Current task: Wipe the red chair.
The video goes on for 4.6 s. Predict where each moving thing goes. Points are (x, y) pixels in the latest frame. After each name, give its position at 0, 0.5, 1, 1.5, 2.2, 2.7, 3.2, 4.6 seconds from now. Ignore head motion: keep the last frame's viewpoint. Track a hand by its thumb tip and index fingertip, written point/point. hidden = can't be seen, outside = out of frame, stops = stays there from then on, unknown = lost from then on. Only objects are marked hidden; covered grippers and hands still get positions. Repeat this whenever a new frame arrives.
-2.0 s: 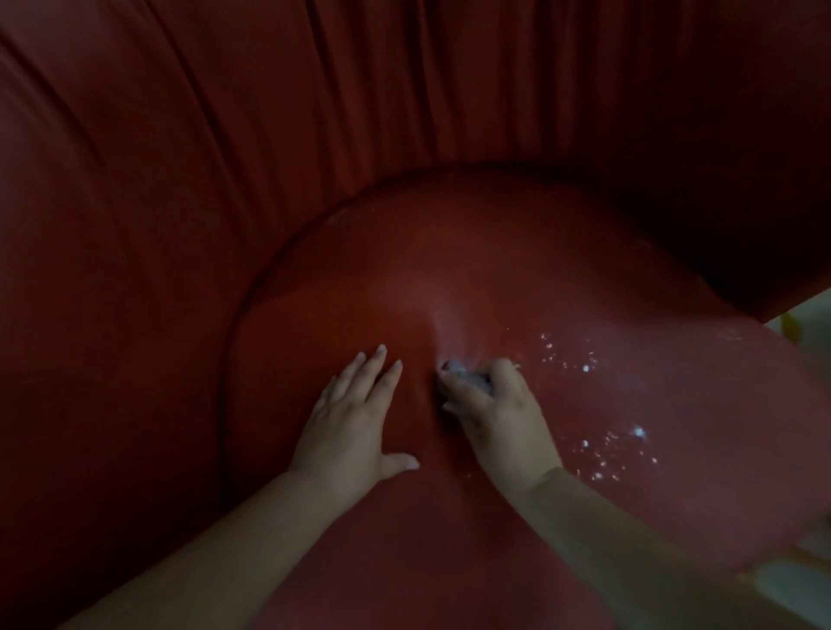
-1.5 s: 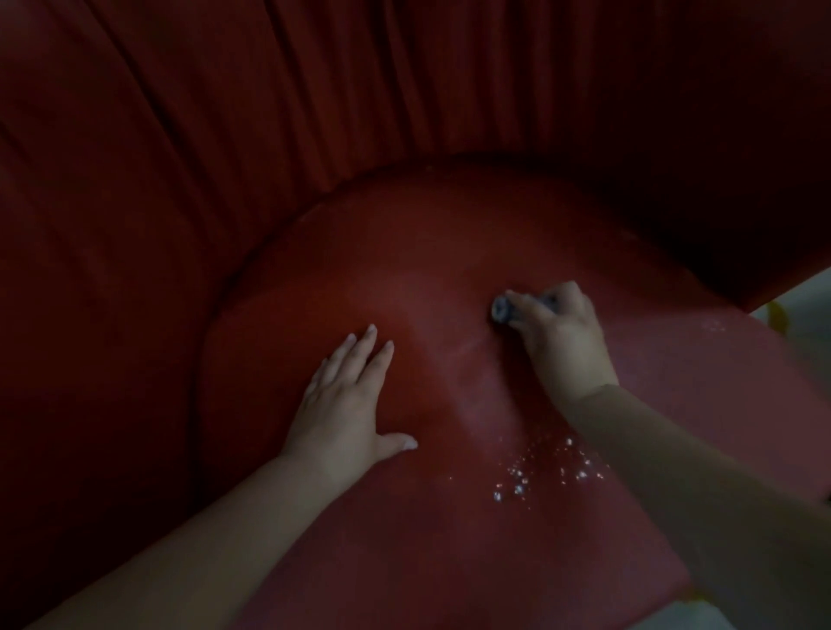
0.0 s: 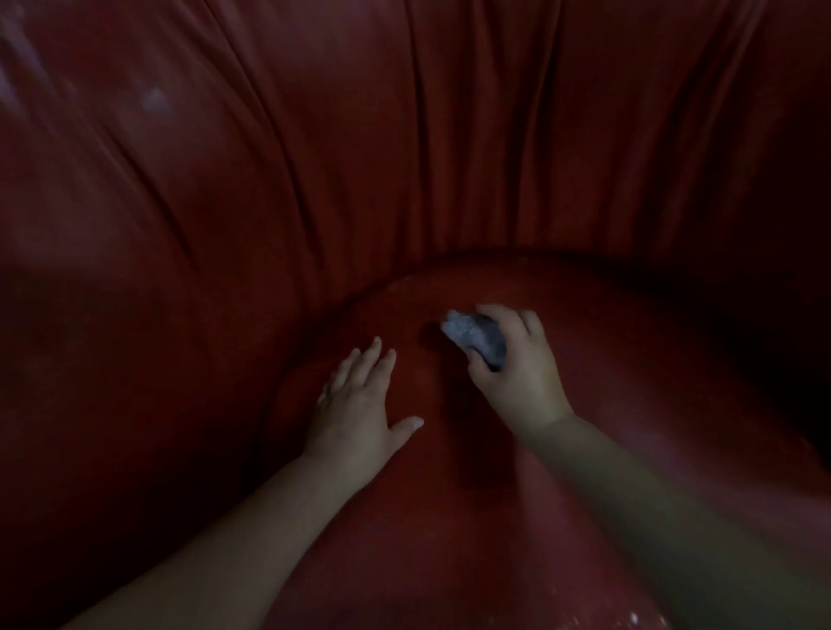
gray cleaning cloth: (475, 336) (429, 282) (384, 296) (561, 269) (545, 268) (580, 403) (728, 396) outside
left hand: (424, 411)/(391, 338) (420, 413)/(387, 325) (422, 411)/(390, 324) (445, 416)/(411, 323) (444, 415)/(411, 325) (480, 474)/(461, 385) (590, 432)/(588, 359) (584, 469)/(585, 398)
right hand: (469, 354)/(478, 307) (431, 291)/(422, 267) (391, 308)/(380, 293) (564, 285)/(564, 258) (549, 273)/(543, 260) (575, 418)/(580, 384) (721, 414)/(739, 373) outside

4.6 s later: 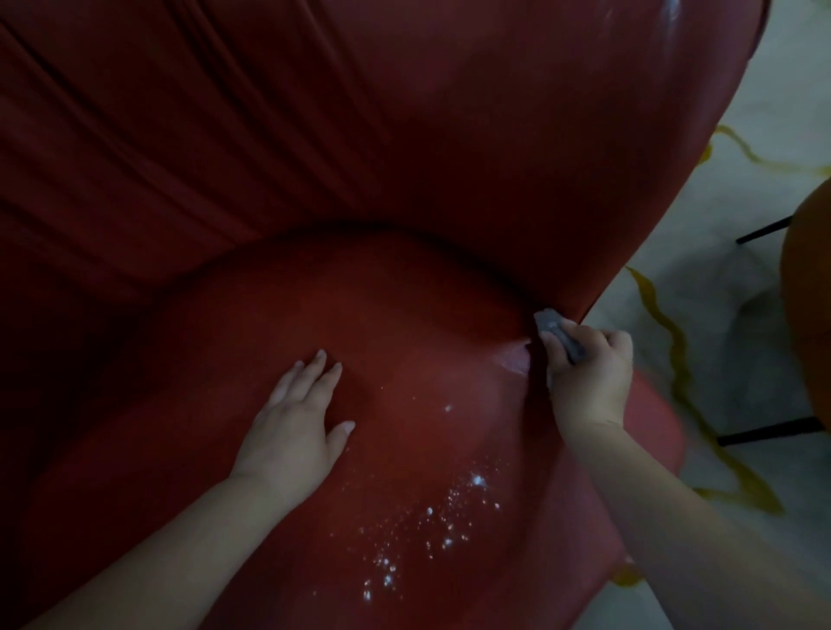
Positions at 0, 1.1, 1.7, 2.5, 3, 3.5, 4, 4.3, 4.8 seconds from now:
gray cleaning cloth: (560, 335) (493, 291) (542, 369) (410, 394) (391, 375) (329, 478) (464, 451) (449, 481) (446, 496)
left hand: (354, 414)/(334, 353) (349, 424)/(334, 359) (318, 467)/(305, 400) (291, 509)/(268, 441) (287, 547)/(251, 467) (278, 622)/(230, 524) outside/(255, 540) outside/(271, 531) outside/(265, 542)
right hand: (547, 335)/(565, 321) (497, 292)/(503, 275) (536, 381)/(550, 359) (421, 403)/(415, 364) (396, 393)/(382, 379) (337, 487)/(330, 461) (476, 467)/(468, 424) (470, 500)/(457, 457) (466, 519)/(458, 475)

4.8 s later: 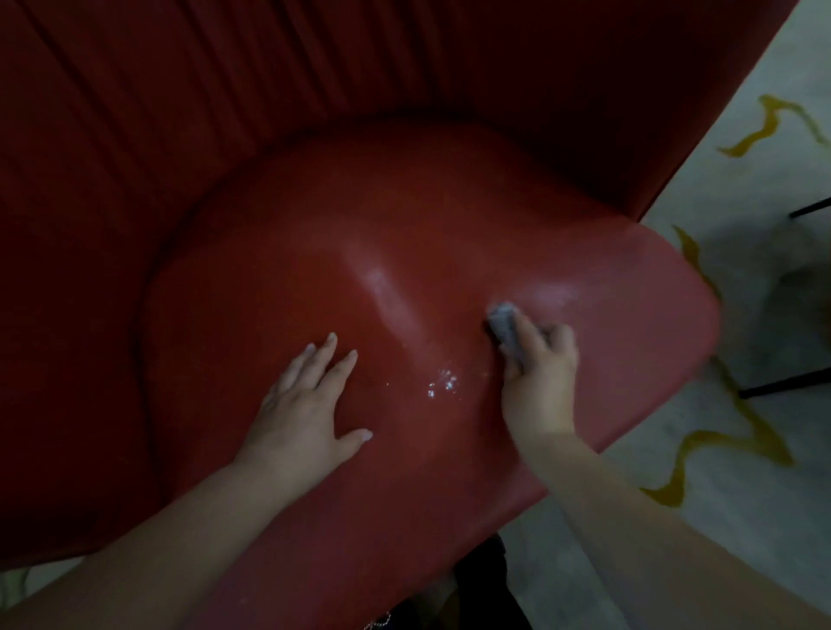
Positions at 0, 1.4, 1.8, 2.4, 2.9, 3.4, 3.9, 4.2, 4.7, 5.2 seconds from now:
gray cleaning cloth: (506, 331) (406, 365) (372, 380) (473, 339) (385, 304) (301, 245) (291, 364) (155, 237) outside outside
left hand: (374, 427)/(351, 339) (348, 455)/(318, 365) (342, 459)/(315, 367) (332, 464)/(304, 374) (307, 442)/(271, 361) (289, 433)/(244, 358) (256, 460)/(218, 376) outside outside outside
right hand: (521, 351)/(520, 313) (427, 381)/(413, 344) (386, 381)/(375, 381) (477, 361)/(466, 323) (389, 323)/(376, 294) (312, 249)/(294, 219) (300, 366)/(276, 340) (144, 256)/(133, 186) unknown

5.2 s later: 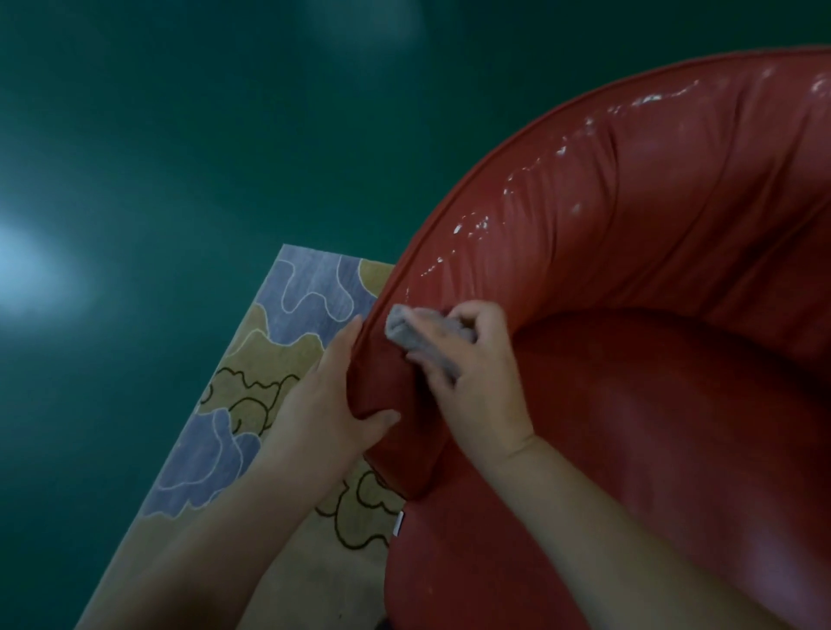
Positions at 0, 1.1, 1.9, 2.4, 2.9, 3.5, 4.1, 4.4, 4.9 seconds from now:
gray cleaning cloth: (426, 336) (497, 258) (495, 215) (536, 211) (561, 198) (584, 180) (594, 106) (629, 137) (641, 112)
left hand: (400, 417)/(361, 314) (424, 341)/(417, 224) (443, 294)/(453, 189) (482, 214)/(521, 113) (480, 204)/(547, 102) (507, 181)/(575, 85) (526, 173)/(595, 91) (538, 159)/(606, 71) (561, 150)/(631, 73)
right hand: (423, 352)/(418, 303) (490, 256)/(515, 225) (486, 219)/(514, 182) (532, 220)/(563, 176) (558, 198)/(592, 163) (580, 176)/(614, 157) (588, 102)/(623, 80) (620, 128)/(657, 109) (629, 104)/(666, 90)

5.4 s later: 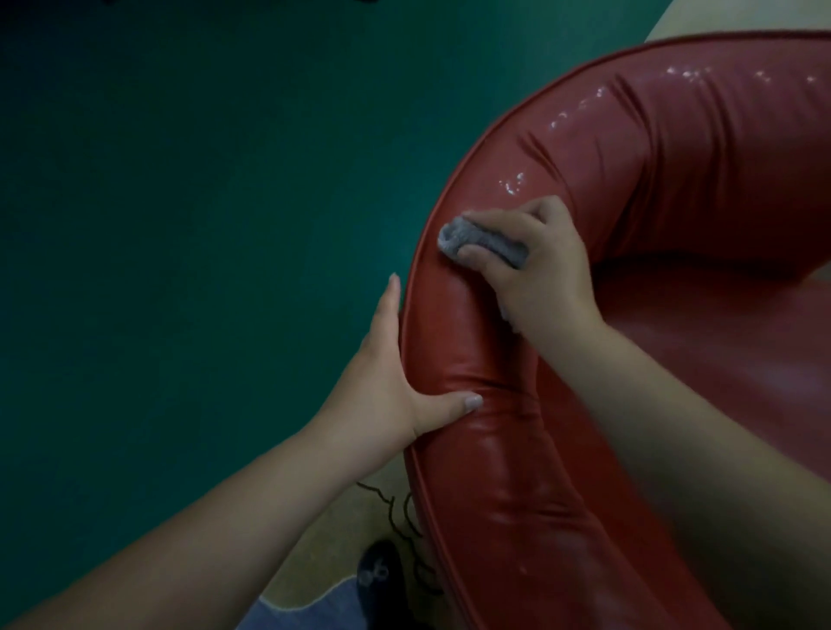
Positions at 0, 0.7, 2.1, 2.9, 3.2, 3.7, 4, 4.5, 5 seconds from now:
gray cleaning cloth: (479, 243) (468, 221) (584, 89) (631, 79) (636, 93) (714, 66) (691, 70) (782, 69) (827, 76)
left hand: (480, 404)/(392, 271) (461, 349)/(425, 217) (523, 188)/(523, 95) (552, 135)/(581, 48) (578, 118)/(623, 41) (626, 95)/(690, 18) (633, 90)/(704, 18) (690, 78)/(767, 31) (719, 74)/(823, 28)
right hand: (460, 249)/(470, 211) (456, 224)/(466, 187) (569, 85)/(587, 64) (620, 74)/(643, 54) (624, 87)/(652, 66) (705, 58)/(737, 41) (679, 64)/(713, 41) (773, 64)/(813, 44) (823, 66)/outside

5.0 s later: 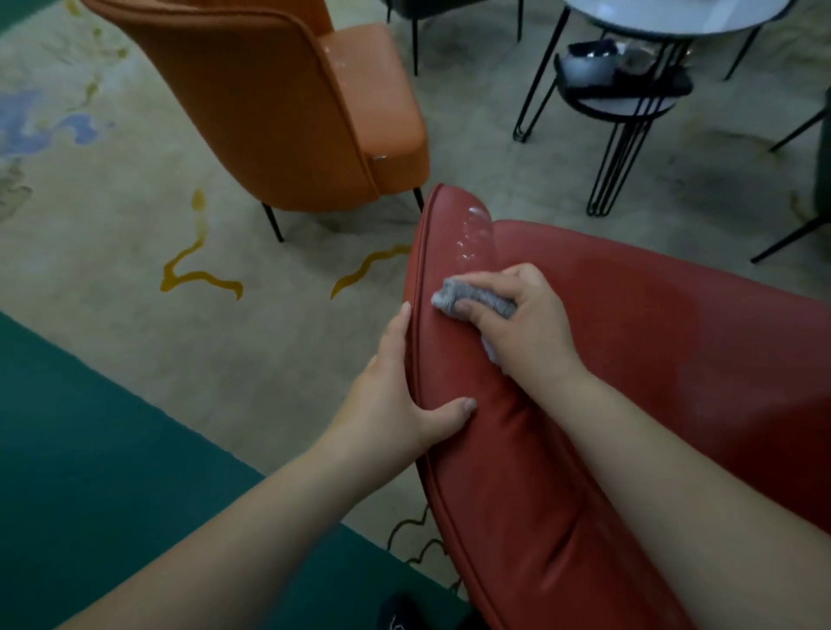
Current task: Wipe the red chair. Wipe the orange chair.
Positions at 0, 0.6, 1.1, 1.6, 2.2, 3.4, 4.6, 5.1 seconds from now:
gray cleaning cloth: (473, 300) (476, 237) (490, 222) (501, 210) (490, 206) (509, 273) (307, 47) outside
left hand: (472, 406)/(408, 295) (477, 334)/(418, 240) (478, 281)/(425, 187) (485, 270)/(435, 177) (483, 270)/(438, 175) (480, 275)/(428, 177) (134, 115)/(142, 60) (219, 52)/(223, 9)
right hand: (453, 300)/(453, 272) (458, 238)/(463, 214) (476, 227)/(484, 199) (493, 204)/(497, 191) (481, 202)/(488, 184) (500, 266)/(493, 267) (293, 35)/(303, 34) outside

